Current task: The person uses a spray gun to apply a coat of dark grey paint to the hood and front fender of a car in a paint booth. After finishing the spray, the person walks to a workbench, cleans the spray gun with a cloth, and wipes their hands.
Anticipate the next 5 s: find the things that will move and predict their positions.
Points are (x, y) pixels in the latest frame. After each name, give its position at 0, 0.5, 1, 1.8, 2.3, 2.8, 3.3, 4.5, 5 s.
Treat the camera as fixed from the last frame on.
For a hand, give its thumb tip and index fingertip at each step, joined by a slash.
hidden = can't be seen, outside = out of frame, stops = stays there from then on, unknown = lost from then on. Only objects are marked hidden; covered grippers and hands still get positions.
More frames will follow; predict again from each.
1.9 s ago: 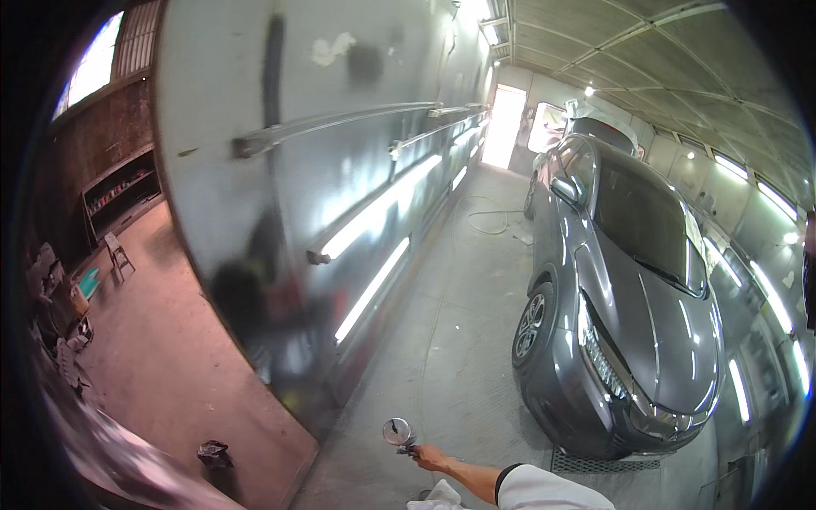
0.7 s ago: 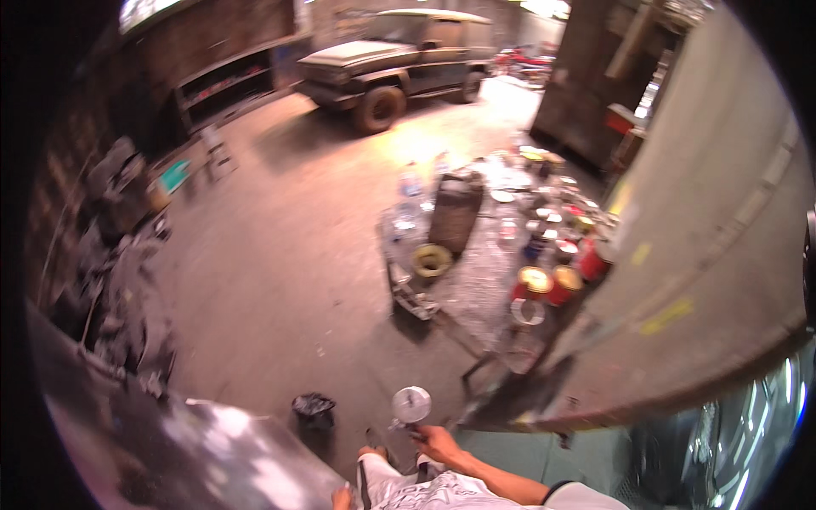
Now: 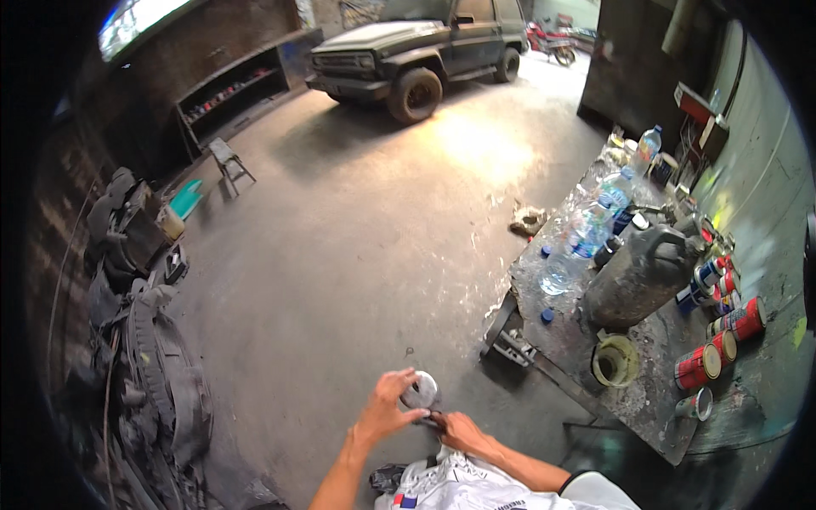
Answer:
metal spray gun with cup: (423, 403) (387, 271) (422, 242) (503, 333) (512, 320) (515, 232) (514, 194) (544, 192) (540, 193)
round metal spray cup lid: (418, 389) (369, 220) (367, 179) (442, 175) (479, 175) (535, 183) (597, 195) stops
clear plastic bottle of thinner: (599, 217) (599, 217) (599, 217) (599, 217) (599, 217) (599, 217) (599, 217) (559, 179) (523, 182)
left hand: (424, 415)/(415, 379) (371, 225)/(368, 209) (367, 176)/(371, 177) (373, 206)/(371, 209) (481, 175)/(483, 177) (586, 198)/(601, 187) (498, 190)/(499, 204) (534, 180)/(542, 190) (533, 180)/(544, 190)
right hand: (439, 436)/(431, 425) (382, 294)/(384, 287) (406, 250)/(415, 248) (490, 326)/(492, 332) (497, 310)/(501, 318) (496, 223)/(501, 232) (494, 183)/(503, 185) (532, 186)/(566, 193) (496, 191)/(533, 188)

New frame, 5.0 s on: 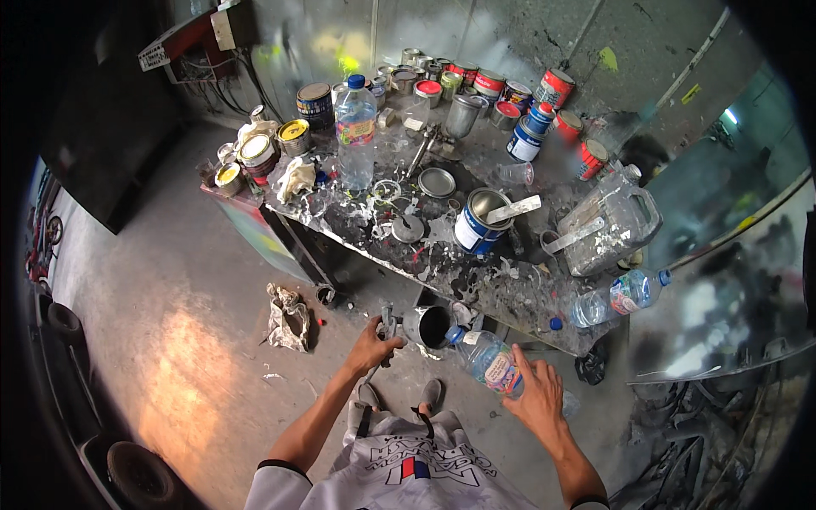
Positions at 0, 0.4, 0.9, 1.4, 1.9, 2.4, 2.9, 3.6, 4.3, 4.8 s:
metal spray gun with cup: (416, 328) (421, 326) (425, 323) (396, 327) (375, 342) (299, 362) (263, 370) (245, 340) (255, 322) (237, 313)
clear plastic bottle of thinner: (492, 363) (499, 367) (501, 361) (573, 277) (550, 266) stops
left hand: (403, 341)/(385, 319) (410, 340)/(390, 319) (417, 337)/(403, 324) (393, 350)/(381, 340) (378, 363)/(366, 354) (299, 373)/(295, 375) (267, 375)/(268, 377) (242, 348)/(245, 351) (251, 333)/(254, 335) (236, 325)/(237, 324)
right hand: (509, 398)/(518, 346) (515, 402)/(521, 350) (508, 396)/(526, 349) (536, 290)/(584, 286) (540, 291)/(584, 284) (387, 373)/(390, 361) (291, 323)/(294, 321) (278, 318)/(268, 312) (334, 258)/(337, 256) (300, 175)/(299, 172)

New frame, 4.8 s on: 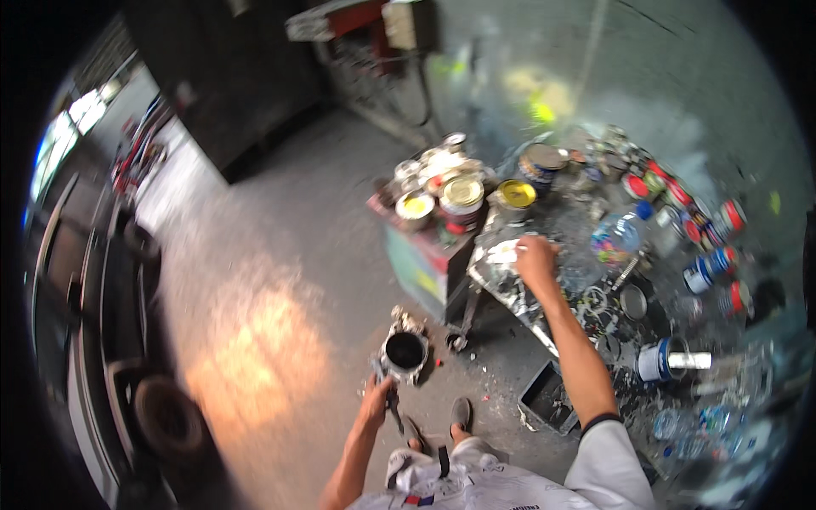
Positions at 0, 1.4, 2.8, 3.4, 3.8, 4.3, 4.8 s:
small white cloth: (506, 255) hidden (390, 367) (399, 374) (405, 380) (383, 358) (413, 345)
left hand: (394, 378)/(391, 373) (383, 386)/(369, 358) (376, 375)/(367, 354) (378, 368)/(361, 334) (377, 373)/(361, 345) (386, 378)/(363, 348) (405, 383)/(384, 354)
right hand: (524, 250)/(523, 246) (423, 394)/(425, 393) (393, 414)/(399, 391) (391, 418)/(417, 392) (425, 396)/(418, 382) (400, 361)/(402, 353) (416, 357)/(429, 347)

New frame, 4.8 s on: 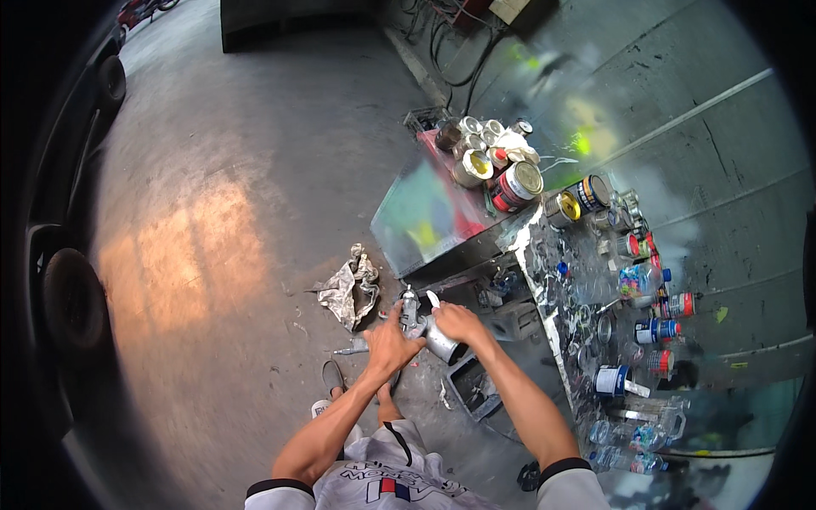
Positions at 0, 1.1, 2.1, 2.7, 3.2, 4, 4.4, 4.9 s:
metal spray gun with cup: (423, 328) (430, 385) (408, 370) (407, 383) (405, 386) stops
small white cloth: (433, 301) (442, 385) (417, 371) (418, 376) (415, 379) (411, 384) (419, 388) (411, 384)
left hand: (419, 340)/(396, 301) (433, 397)/(424, 372) (408, 378)/(402, 358) (403, 386)/(401, 365) (404, 393)/(402, 374) (402, 393)/(401, 374) (401, 389)/(399, 369) (399, 388)/(396, 370)
right hand: (432, 313)/(439, 306) (449, 394)/(449, 384) (415, 381)/(418, 374) (419, 384)/(420, 378) (410, 391)/(415, 381) (412, 388)/(419, 382) (416, 391)/(419, 387) (412, 386)/(412, 380)

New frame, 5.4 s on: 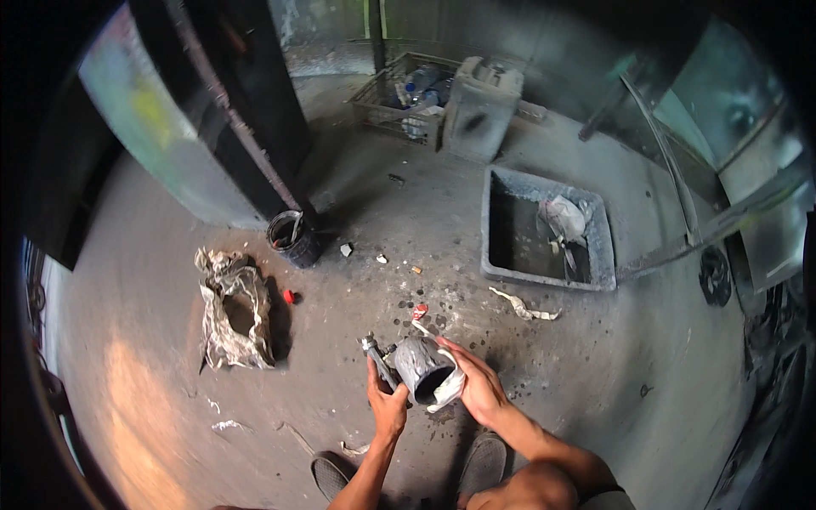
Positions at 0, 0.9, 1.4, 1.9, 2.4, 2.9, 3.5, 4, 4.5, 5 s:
metal spray gun with cup: (411, 367) (431, 390) (422, 386) (424, 368) (422, 343) (450, 344) (451, 348) (460, 342) (468, 351) (467, 347)
small white cloth: (447, 385) (426, 370) (457, 351) (443, 326) (446, 350) (465, 358) (462, 365) (456, 363) (456, 354) (453, 352)
left hand: (406, 381)/(375, 350) (422, 378)/(430, 370) (419, 379)/(436, 380) (432, 378)/(440, 380) (434, 367)/(456, 367) (450, 365)/(458, 373) (452, 375)/(455, 384) (455, 372)/(454, 372) (476, 380)/(440, 374) (470, 380)/(435, 367)
right hand: (455, 353)/(437, 340) (455, 351)/(424, 357) (474, 345)/(442, 343) (459, 314)/(439, 328) (460, 335)/(457, 310) (471, 364)/(470, 358) (475, 363)/(475, 354) (470, 366)/(464, 362) (471, 353)/(466, 348) (475, 359)/(465, 355)

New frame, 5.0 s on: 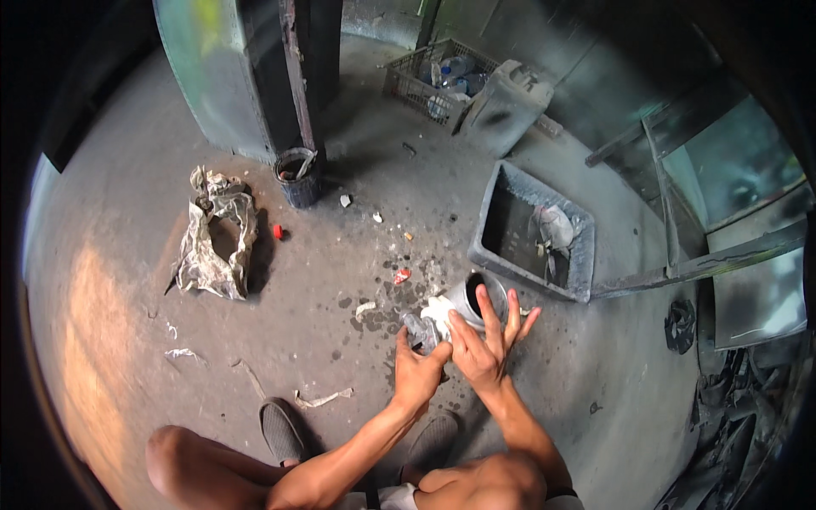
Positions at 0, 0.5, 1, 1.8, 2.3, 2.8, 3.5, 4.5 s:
metal spray gun with cup: (449, 316) (461, 308) (434, 312) (415, 309) (410, 317) (413, 330) (379, 321) (383, 352)
small white cloth: (439, 315) (448, 323) (465, 325) (452, 279) (456, 285) (465, 340) (449, 328) (438, 330)
left hand: (447, 347)/(411, 331) (448, 340)/(449, 343) (425, 343)/(421, 342) (411, 342)/(415, 350) (413, 347)/(416, 351) (410, 350)/(424, 353) (384, 341)/(392, 338) (389, 346)/(393, 339)
right hand: (457, 327)/(451, 320) (466, 332)/(464, 323) (505, 286)/(473, 272) (461, 283)/(450, 282) (454, 296)/(461, 289) (496, 319)/(474, 315) (441, 333)/(462, 301) (460, 337)/(431, 318)

